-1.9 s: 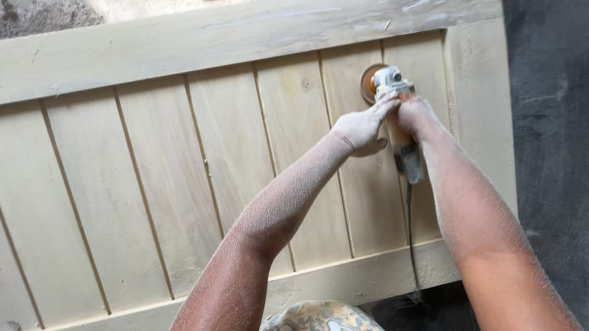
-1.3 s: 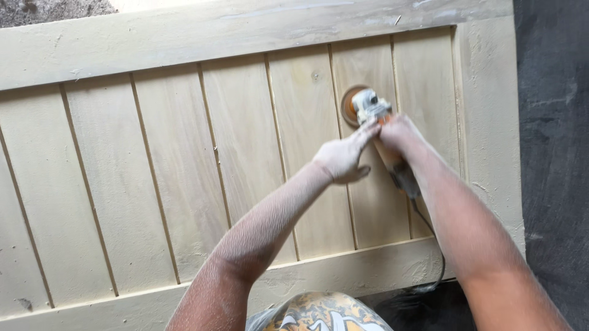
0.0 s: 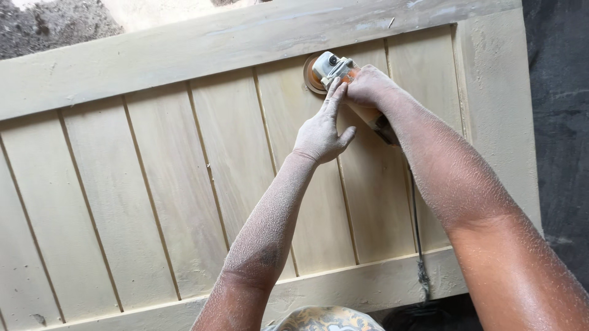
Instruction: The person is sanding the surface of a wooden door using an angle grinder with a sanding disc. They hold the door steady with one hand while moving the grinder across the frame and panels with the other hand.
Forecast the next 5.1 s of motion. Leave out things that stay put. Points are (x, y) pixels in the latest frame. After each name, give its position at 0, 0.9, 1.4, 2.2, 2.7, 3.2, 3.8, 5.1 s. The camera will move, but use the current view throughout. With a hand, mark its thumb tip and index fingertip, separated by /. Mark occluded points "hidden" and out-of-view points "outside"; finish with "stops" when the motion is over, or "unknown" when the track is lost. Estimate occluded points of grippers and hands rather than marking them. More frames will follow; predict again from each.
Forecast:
orange and white angle grinder: (350, 86) (426, 71) (448, 139) (469, 191) (464, 87) (427, 80) (345, 93) (446, 260)
left hand: (354, 130)/(341, 80) (415, 119)/(424, 65) (427, 178)/(451, 137) (443, 219)/(477, 189) (438, 107)/(471, 67) (401, 112)/(426, 66) (344, 140)/(338, 90) (407, 292)/(448, 271)
right hand: (337, 88)/(350, 85) (412, 78)/(427, 78) (444, 146)/(442, 144) (461, 191)/(462, 192) (457, 95)/(456, 93) (417, 80)/(420, 80) (336, 98)/(347, 95) (444, 251)/(438, 253)

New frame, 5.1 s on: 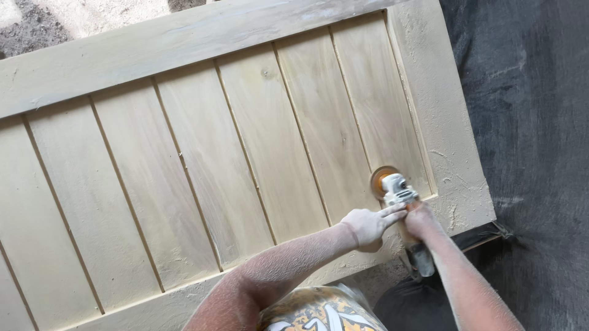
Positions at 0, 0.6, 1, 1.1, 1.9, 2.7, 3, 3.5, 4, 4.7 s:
orange and white angle grinder: (405, 208) (335, 127) (323, 88) (324, 94) (338, 213) (306, 104) (295, 87) (333, 195) (370, 227) (364, 225)
left hand: (373, 236)/(404, 211) (318, 170)/(324, 130) (309, 133)/(309, 100) (306, 145)/(306, 116) (195, 215)/(177, 197) stops
right hand: (406, 205)/(401, 208) (336, 132)/(339, 128) (316, 99)/(327, 95) (314, 102)/(326, 97) (330, 229)/(336, 214) (297, 113)/(304, 105) (282, 99)/(288, 87) (323, 205)/(332, 192) (357, 237)/(367, 223) (353, 235)/(363, 218)

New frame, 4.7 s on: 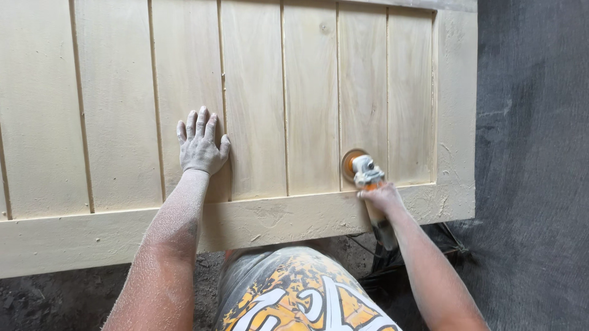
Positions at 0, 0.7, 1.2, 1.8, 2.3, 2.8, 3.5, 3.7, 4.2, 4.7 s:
orange and white angle grinder: (372, 189) (383, 193) (376, 141) (394, 49) (387, 167) (373, 150) (354, 36) (344, 49) (348, 170) (339, 165)
right hand: (361, 196)/(371, 185) (370, 200)/(376, 191) (364, 145)/(372, 142) (381, 51)/(382, 47) (376, 174)/(385, 172) (361, 152)/(365, 150) (340, 38)/(347, 35) (331, 53)/(336, 47) (337, 180)/(346, 171) (329, 175)/(339, 166)

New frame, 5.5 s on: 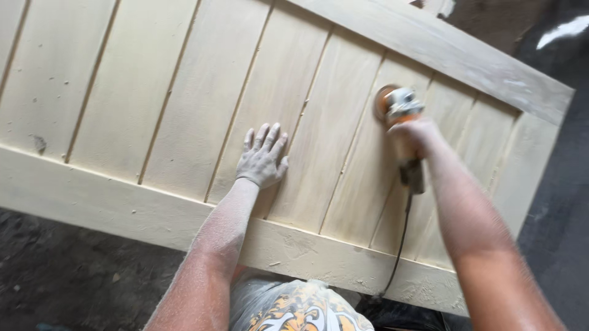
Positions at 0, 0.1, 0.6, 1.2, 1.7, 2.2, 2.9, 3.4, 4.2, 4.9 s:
orange and white angle grinder: (404, 127) (391, 150) (353, 241) (334, 185) (320, 182) (342, 92) (285, 206) (319, 108) (283, 133) (243, 186)
left hand: (285, 157)/(284, 131) (285, 158)/(283, 131) (274, 157)/(272, 141) (177, 229)/(171, 213) (156, 192)/(151, 181) (157, 189)/(147, 173) (158, 195)/(149, 177) (158, 194)/(146, 174) (158, 195)/(145, 175) (71, 182)/(45, 168)
right hand: (392, 129)/(403, 126) (379, 155)/(389, 151) (343, 251)/(352, 241) (323, 194)/(332, 187) (310, 192)/(319, 184) (327, 94)/(338, 85) (276, 219)/(284, 211) (308, 112)/(322, 111) (272, 144)/(286, 136) (233, 200)/(243, 187)

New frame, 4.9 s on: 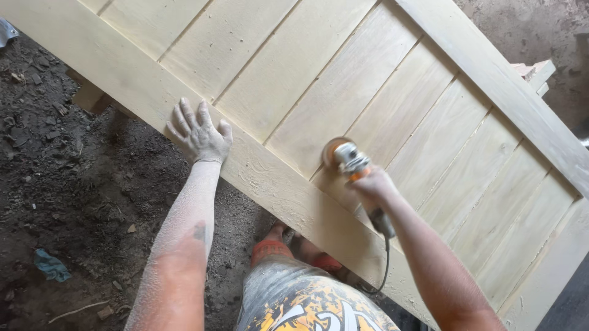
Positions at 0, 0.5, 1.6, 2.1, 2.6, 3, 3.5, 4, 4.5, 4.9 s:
orange and white angle grinder: (360, 177) (338, 176) (386, 70) (425, 252) outside outside outside outside outside outside
left hand: (219, 122)/(201, 102) (220, 117)/(202, 98) (222, 119)/(202, 99) (236, 125)/(224, 108) outside outside outside outside outside outside
right hand: (349, 185)/(356, 178) (328, 187)/(335, 178) (369, 70)/(377, 69) (410, 260)/(413, 243) outside outside outside outside outside outside

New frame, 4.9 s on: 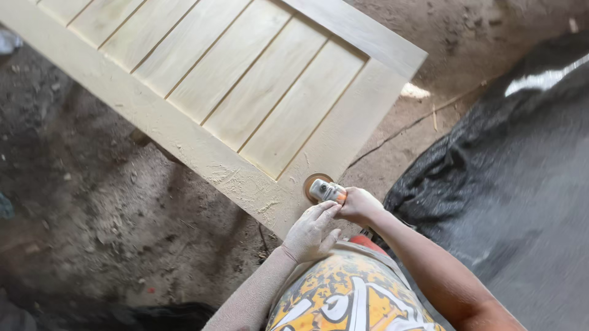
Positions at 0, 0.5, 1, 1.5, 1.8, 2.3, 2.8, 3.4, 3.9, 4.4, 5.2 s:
orange and white angle grinder: (338, 196) (351, 153) (394, 88) (355, 109) (324, 143) (297, 189) (332, 144) (387, 80) (408, 49) (402, 58) (293, 191)
left hand: (337, 233)/(337, 204) (356, 192)/(358, 157) (409, 110)/(406, 77) (384, 132)/(366, 104) (352, 166)/(332, 143) (323, 219)/(303, 192) (345, 178)/(338, 147) (395, 106)/(398, 75) (410, 73)/(411, 39) (403, 83)/(401, 52) (317, 231)/(291, 202)
right hand: (334, 211)/(340, 205) (357, 167)/(357, 165) (392, 100)/(390, 102) (365, 122)/(368, 121) (334, 152)/(338, 146) (308, 198)/(312, 188) (339, 155)/(342, 152) (385, 99)/(387, 97) (398, 62)/(408, 66) (393, 68)/(401, 74) (304, 203)/(311, 191)

